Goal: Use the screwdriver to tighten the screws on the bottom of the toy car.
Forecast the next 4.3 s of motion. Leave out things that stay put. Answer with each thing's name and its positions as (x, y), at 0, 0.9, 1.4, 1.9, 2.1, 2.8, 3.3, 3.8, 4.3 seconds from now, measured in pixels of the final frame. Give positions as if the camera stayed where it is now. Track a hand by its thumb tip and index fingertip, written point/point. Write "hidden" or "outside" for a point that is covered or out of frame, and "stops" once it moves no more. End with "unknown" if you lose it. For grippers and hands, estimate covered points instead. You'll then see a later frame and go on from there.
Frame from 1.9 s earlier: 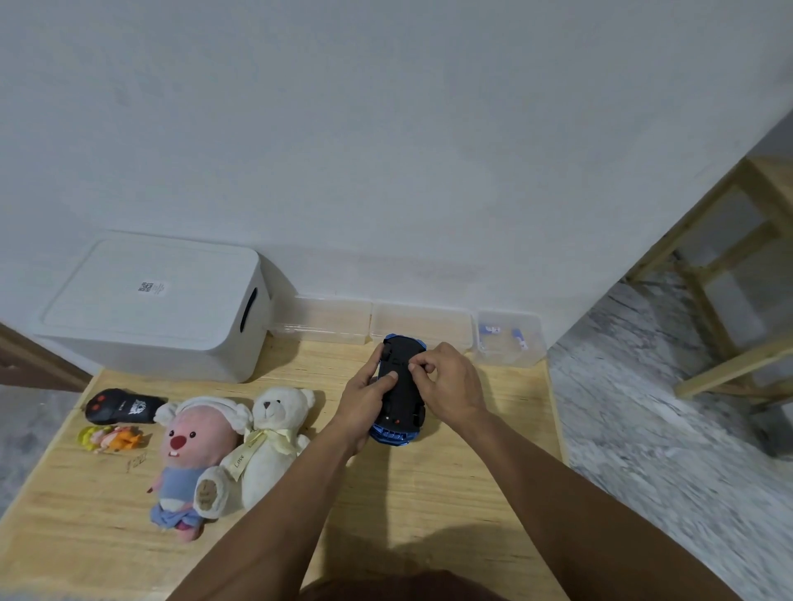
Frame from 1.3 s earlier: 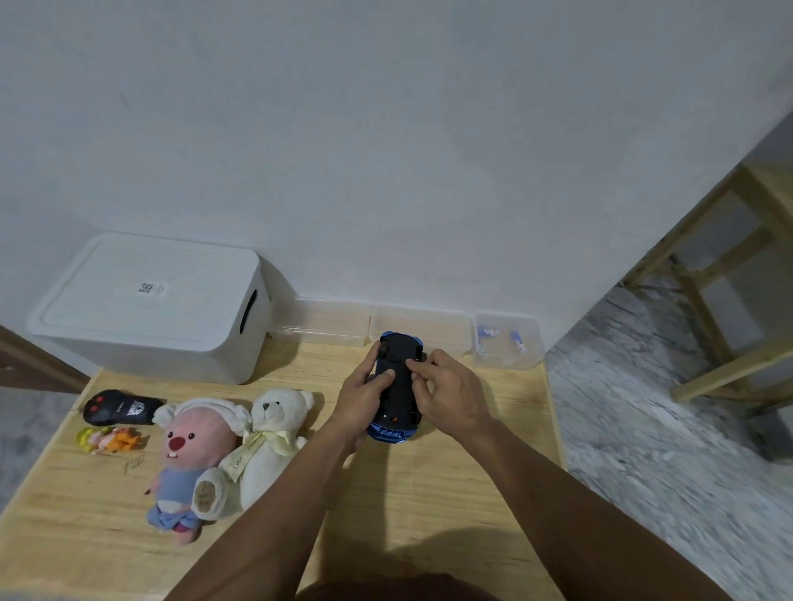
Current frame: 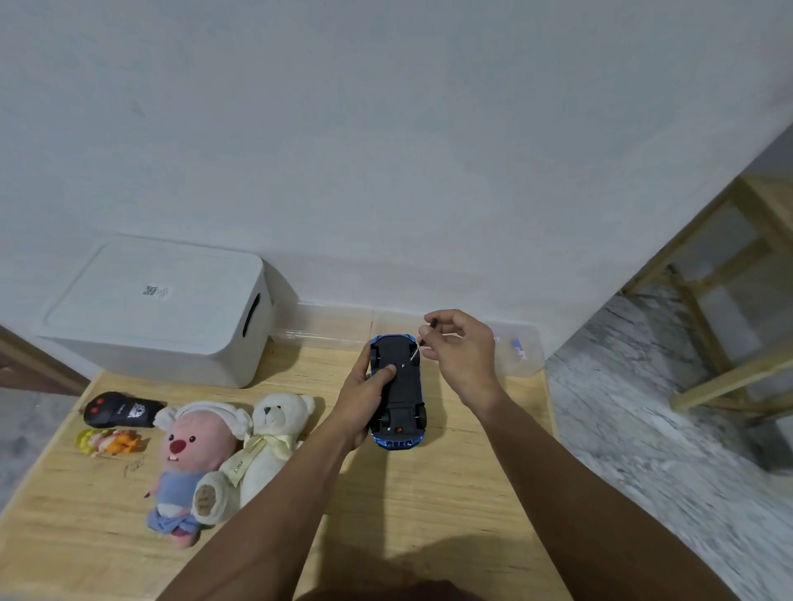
small black screwdriver: (421, 343) (415, 345) (416, 346) (411, 352) (410, 352) (409, 356) (408, 358) (409, 359) hidden
left hand: (396, 368)/(392, 342) (393, 361)/(379, 330) (394, 362)/(385, 330) (392, 368)/(379, 331) (388, 375)/(382, 333) (387, 377)/(374, 332) (383, 376)/(375, 331) (386, 377)/(378, 332) (385, 381)/(374, 338)
right hand: (425, 327)/(426, 320) (416, 333)/(417, 324) (417, 333)/(419, 325) (416, 335)/(410, 321) (407, 338)/(402, 338) (417, 326)/(441, 368) (422, 349)/(420, 347) (418, 343)/(421, 358) (412, 339)/(430, 365)

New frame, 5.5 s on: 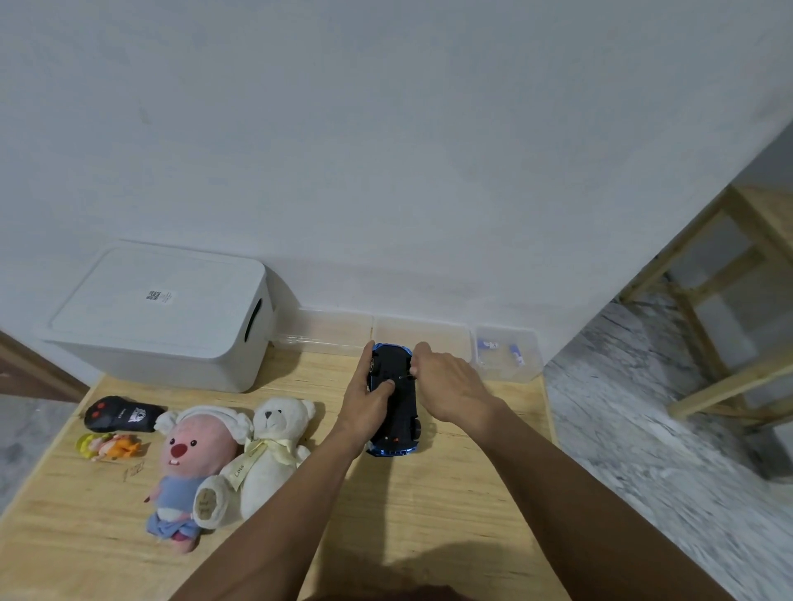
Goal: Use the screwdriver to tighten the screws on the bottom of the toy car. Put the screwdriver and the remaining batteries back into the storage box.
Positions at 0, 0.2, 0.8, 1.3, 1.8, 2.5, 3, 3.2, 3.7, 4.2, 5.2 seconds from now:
blue toy car: (394, 399) (394, 399) (398, 402) (389, 407) (368, 410) (369, 406) (372, 399) (366, 409) (369, 414) (368, 415) (367, 428)
small black screwdriver: hidden (408, 374) (414, 375) (418, 376) (423, 422) hidden hidden hidden hidden hidden (437, 433)
left hand: (388, 386)/(378, 340) (389, 384)/(376, 340) (393, 387)/(380, 340) (386, 391)/(385, 372) (369, 403)/(360, 395) (361, 392)/(381, 393) (367, 384)/(366, 381) (364, 391)/(355, 384) (363, 403)/(356, 386) (366, 407)/(351, 387) (399, 336)/(380, 357)
right hand: (421, 371)/(418, 363) (421, 379)/(416, 365) (412, 368)/(419, 367) (428, 368)/(423, 371) (431, 428)/(427, 424) (398, 402)/(389, 393) (386, 408)/(377, 403) (392, 415)/(377, 408) (394, 433)/(384, 423) (396, 436)/(385, 418) (443, 364)/(441, 364)

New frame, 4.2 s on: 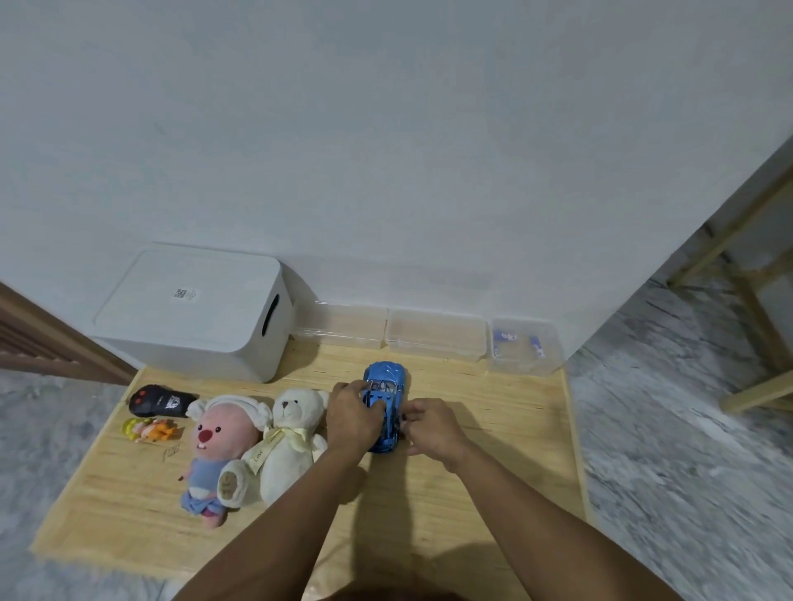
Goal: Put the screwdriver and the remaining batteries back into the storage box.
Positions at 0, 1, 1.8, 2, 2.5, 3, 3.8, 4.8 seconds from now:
small black screwdriver: hidden (449, 425) (449, 425) (442, 413) (414, 367) (371, 347) hidden hidden
left hand: (377, 399)/(364, 379) (408, 330)/(393, 349) (401, 324)/(399, 337) (392, 333)/(389, 339) (315, 317)/(325, 339) (310, 297)/(327, 318) (314, 328)/(312, 319) (344, 366)/(346, 319)
right hand: (407, 427)/(397, 410) (456, 356)/(454, 356) (448, 374)/(454, 368) (446, 421)/(453, 417) (420, 371)/(421, 370) (388, 350)/(375, 343) (376, 347)/(370, 336) (392, 348)/(414, 322)

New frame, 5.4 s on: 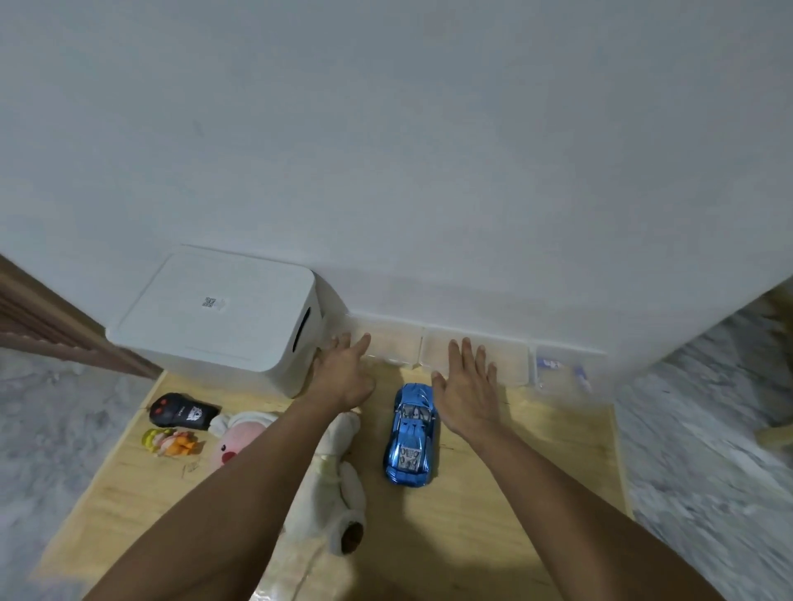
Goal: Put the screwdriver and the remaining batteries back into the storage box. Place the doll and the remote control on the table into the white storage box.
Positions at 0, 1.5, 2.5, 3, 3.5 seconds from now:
white storage box lid: (213, 305) (192, 293) (276, 321) (436, 406) (553, 535)
left hand: (366, 375)/(365, 330) (126, 336)/(204, 346) (167, 332)/(151, 334) (345, 416)/(349, 411) (457, 540)/(462, 534)
right hand: (435, 370)/(456, 339) (237, 330)/(247, 332) (356, 362)/(361, 345) (546, 470)/(536, 472) outside

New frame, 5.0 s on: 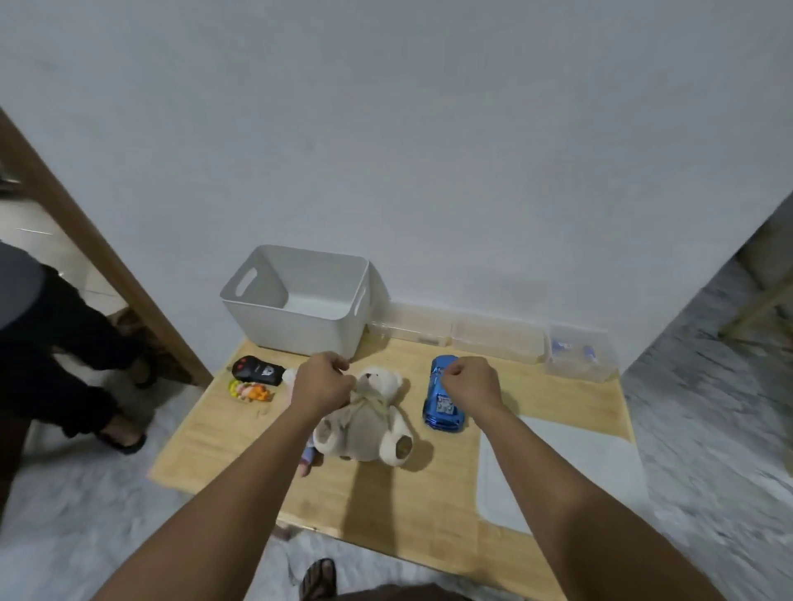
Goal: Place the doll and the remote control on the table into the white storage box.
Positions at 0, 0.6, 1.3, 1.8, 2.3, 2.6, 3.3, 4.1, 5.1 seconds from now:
pink plush doll: (306, 446) (298, 414) (231, 288) (234, 246) (267, 283) (272, 289) (260, 293) stops
white teddy bear: (368, 419) (350, 418) (328, 290) (273, 246) (302, 295) (309, 304) (316, 293) stops
left hand: (350, 379)/(348, 371) (320, 406)/(317, 369) (256, 283)/(273, 257) (257, 246)/(255, 220) (278, 287)/(280, 273) (281, 296)/(281, 286) (225, 265)/(227, 259) (239, 390)/(236, 372) (244, 407)/(230, 375)
right hand: (456, 379)/(449, 387) (343, 401)/(377, 371) (327, 271)/(347, 270) (283, 242)/(299, 202) (310, 287)/(321, 267) (311, 300)/(328, 280) (257, 283)/(256, 282) (256, 381)/(248, 371) (254, 376)/(255, 358)

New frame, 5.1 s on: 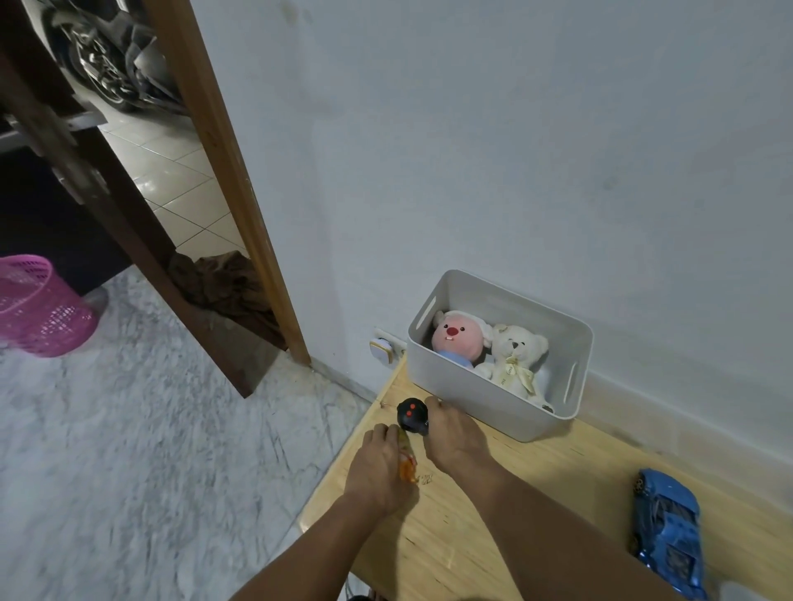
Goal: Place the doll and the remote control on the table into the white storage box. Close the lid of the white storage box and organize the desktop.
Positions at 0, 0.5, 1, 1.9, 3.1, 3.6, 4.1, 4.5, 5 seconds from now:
white storage box lid: (737, 592) (737, 592) (737, 592) (737, 592) (737, 592) (737, 592) (737, 592) outside outside
black remote control: (415, 416) (390, 370) (487, 324) (517, 383) (524, 384) stops
small yellow and orange doll: (406, 461) (369, 409) (407, 331) (484, 321) hidden (477, 335) stops
left hand: (419, 478)/(401, 425) (384, 431)/(360, 386) (431, 356)/(402, 304) (494, 344)/(490, 296) (531, 339)/(535, 303) (716, 449)/(715, 417) outside outside outside
right hand: (429, 435)/(430, 410) (399, 394)/(401, 359) (487, 351)/(501, 305) (520, 380)/(518, 349) (591, 374)/(596, 350) (775, 512)/(778, 482) outside outside outside

